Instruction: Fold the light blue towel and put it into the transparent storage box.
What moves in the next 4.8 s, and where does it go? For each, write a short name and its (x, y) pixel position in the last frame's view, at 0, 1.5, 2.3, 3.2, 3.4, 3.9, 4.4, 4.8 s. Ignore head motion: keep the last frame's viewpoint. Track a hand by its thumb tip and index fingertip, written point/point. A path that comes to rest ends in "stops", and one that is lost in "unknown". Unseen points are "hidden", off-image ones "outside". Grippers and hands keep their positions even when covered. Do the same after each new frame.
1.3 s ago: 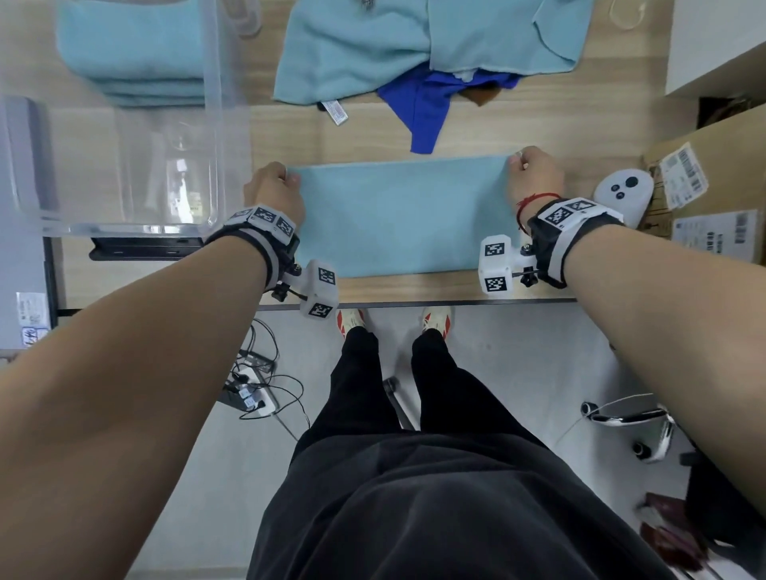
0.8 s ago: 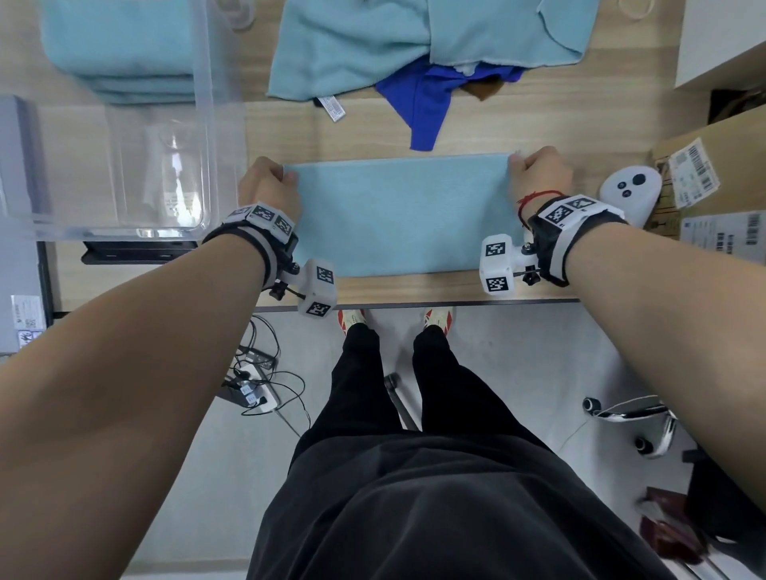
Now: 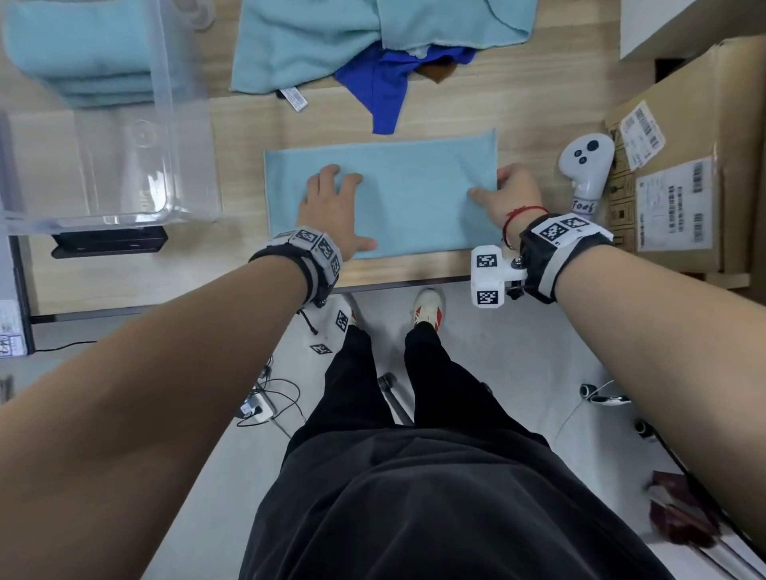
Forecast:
light blue towel: (383, 197) (370, 200) (369, 199) (368, 203) (375, 220) (383, 241) (376, 221) (379, 217)
left hand: (374, 243)/(355, 180) (302, 177)/(324, 212) (324, 212)/(316, 215) (322, 232)/(302, 220) (332, 252)/(317, 234) (371, 263)/(368, 251) (351, 275)/(345, 229) (339, 208)/(332, 232)
right hand: (472, 189)/(491, 181) (327, 202)/(330, 195) (421, 253)/(401, 217) (403, 285)/(386, 219) (414, 295)/(394, 238) (419, 286)/(417, 270) (421, 220)/(422, 225) (422, 190)/(431, 204)

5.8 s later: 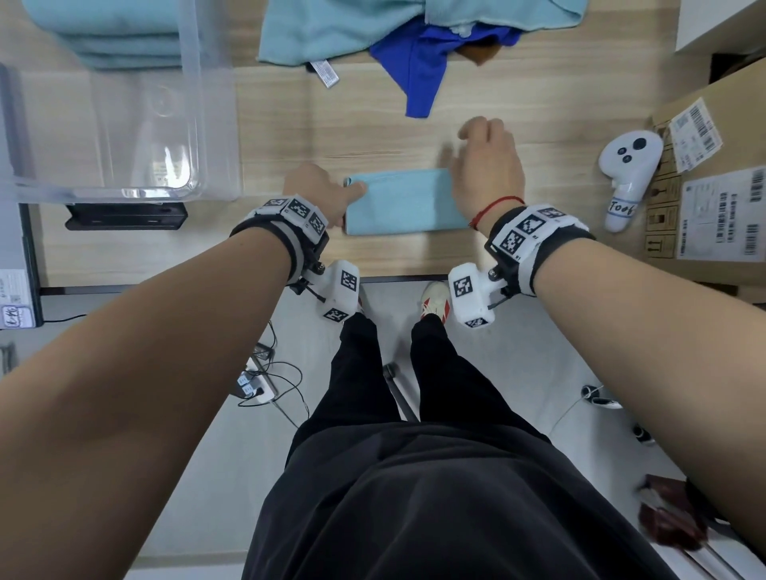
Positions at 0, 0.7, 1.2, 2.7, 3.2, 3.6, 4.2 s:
light blue towel: (405, 201) (414, 206) (436, 229) (20, 24) (102, 95) (104, 88) (122, 93)
left hand: (367, 180)/(340, 207) (402, 193)/(373, 188) (411, 231)/(392, 206) outside (39, 85)/(15, 83) (25, 40)/(68, 44) outside
right hand: (464, 157)/(467, 137) (440, 214)/(454, 166) (461, 232)/(475, 200) outside (179, 66)/(184, 66) (170, 45)/(171, 56) (164, 153)/(144, 117)

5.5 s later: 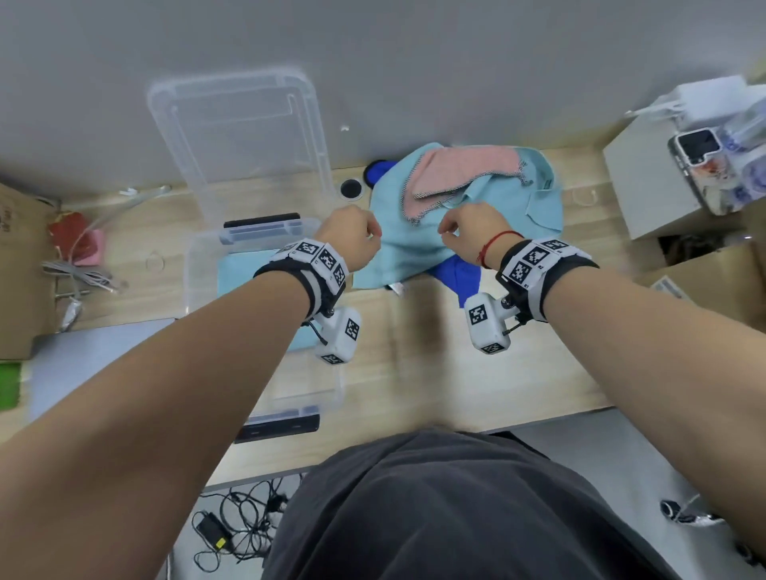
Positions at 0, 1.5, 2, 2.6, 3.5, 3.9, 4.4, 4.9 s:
light blue towel: (517, 206) (491, 186) (465, 286) (468, 314) (529, 210) (515, 248) (474, 351) (478, 364)
left hand: (372, 235)/(377, 237) (493, 154)/(473, 147) (439, 230)/(409, 254) (424, 323)/(380, 322) (460, 128)/(426, 195) (450, 247)/(417, 269) (434, 379)/(406, 385) (413, 359)/(402, 358)
right hand: (449, 234)/(441, 234) (561, 89)/(551, 62) (506, 292)/(557, 293) (545, 295)/(575, 285) (737, 116)/(749, 166) (677, 224)/(661, 251) (588, 356)/(594, 380) (586, 333)/(579, 337)

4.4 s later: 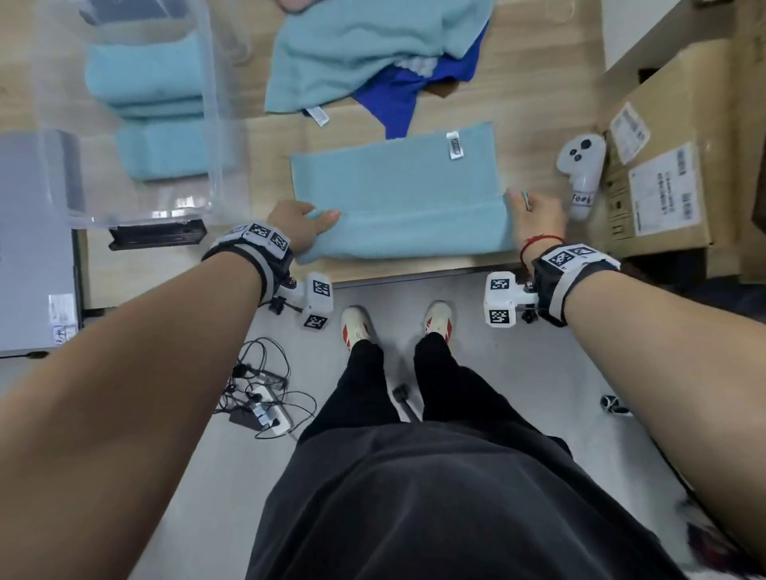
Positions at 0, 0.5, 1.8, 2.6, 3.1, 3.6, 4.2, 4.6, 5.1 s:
light blue towel: (401, 197) (405, 212) (398, 204) (402, 207) (426, 211) (408, 212) (380, 205) (380, 210) (374, 214)
left hand: (338, 208)/(317, 222) (319, 188)/(312, 191) (304, 174)/(289, 179) (422, 251)/(407, 192) (452, 262)/(431, 196) (367, 237)/(362, 220) (361, 246)/(346, 218) (353, 214)/(336, 179) (336, 227)/(320, 170)
right hand: (512, 192)/(514, 221) (514, 164)/(509, 175) (490, 140)/(506, 148) (495, 207)/(500, 207) (506, 203)/(508, 210) (450, 177)/(463, 179) (348, 204)/(355, 204) (361, 215)/(357, 230) (384, 264)/(398, 228)

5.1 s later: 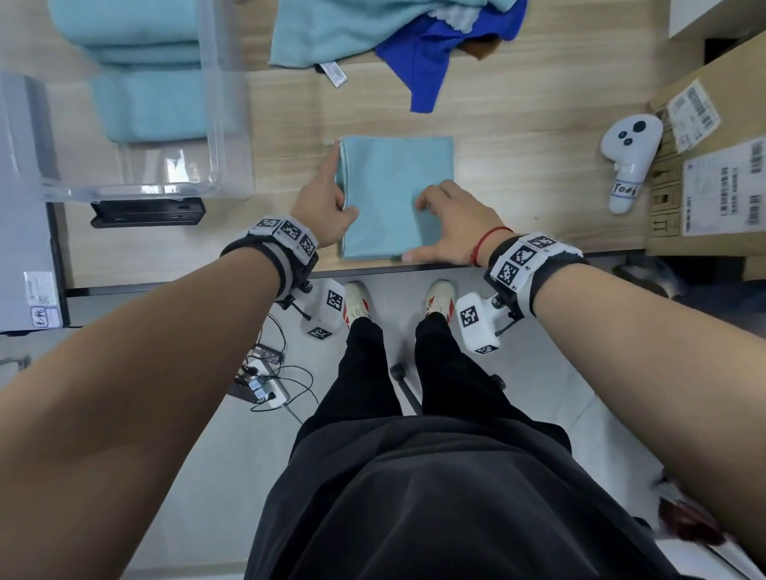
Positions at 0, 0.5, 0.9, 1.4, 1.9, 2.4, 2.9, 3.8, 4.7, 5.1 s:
light blue towel: (396, 195) (396, 197) (397, 199) (400, 192) (417, 183) (422, 198) (424, 194) (419, 204) stops
left hand: (352, 208)/(335, 140) (351, 208)/(333, 150) (351, 212)/(337, 146) (343, 213)/(337, 134) (377, 225)/(393, 205) (392, 229)/(395, 216) (365, 230)/(387, 219) (374, 188)/(350, 215) (369, 181)/(349, 208) (372, 181)/(346, 198)
right hand: (405, 254)/(421, 212) (448, 256)/(426, 213) (431, 224)/(425, 203) (433, 220)/(431, 166) (435, 235)/(448, 199) (451, 252)/(449, 235) (459, 228)/(461, 218) (465, 185)/(466, 196) (398, 205)/(402, 157) (439, 221)/(458, 171)

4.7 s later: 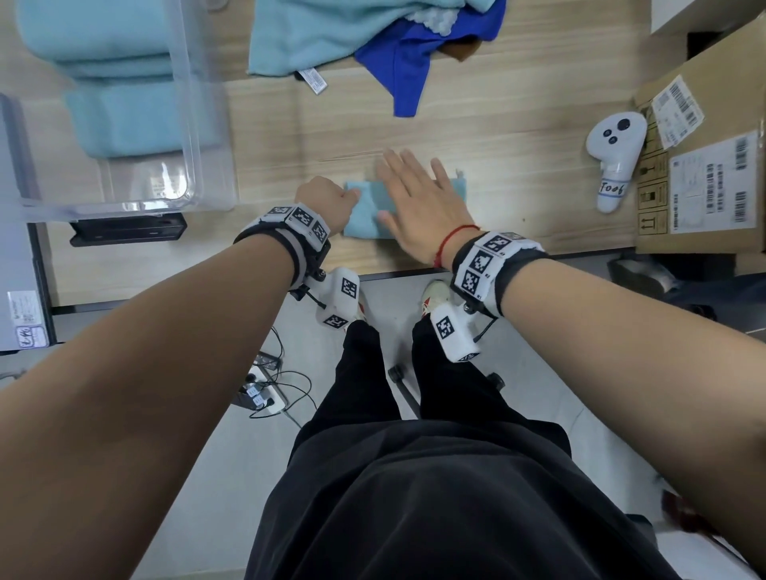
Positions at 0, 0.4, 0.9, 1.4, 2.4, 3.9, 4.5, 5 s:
light blue towel: (401, 208) (402, 210) (400, 209) (417, 218) (262, 93) (192, 127) (184, 132) (190, 129)
left hand: (354, 188)/(334, 217) (357, 188)/(331, 207) (386, 189)/(352, 197) (424, 188)/(406, 202) (137, 55)/(139, 31) (40, 68)/(54, 74) (38, 59)/(54, 69) (33, 61)/(38, 65)
right hand: (383, 212)/(385, 163) (426, 226)/(444, 175) (425, 229)/(446, 177) (445, 252)/(465, 178) (323, 48)/(319, 36) (176, 59)/(171, 61) (140, 139)/(140, 122) (109, 7)/(118, 19)

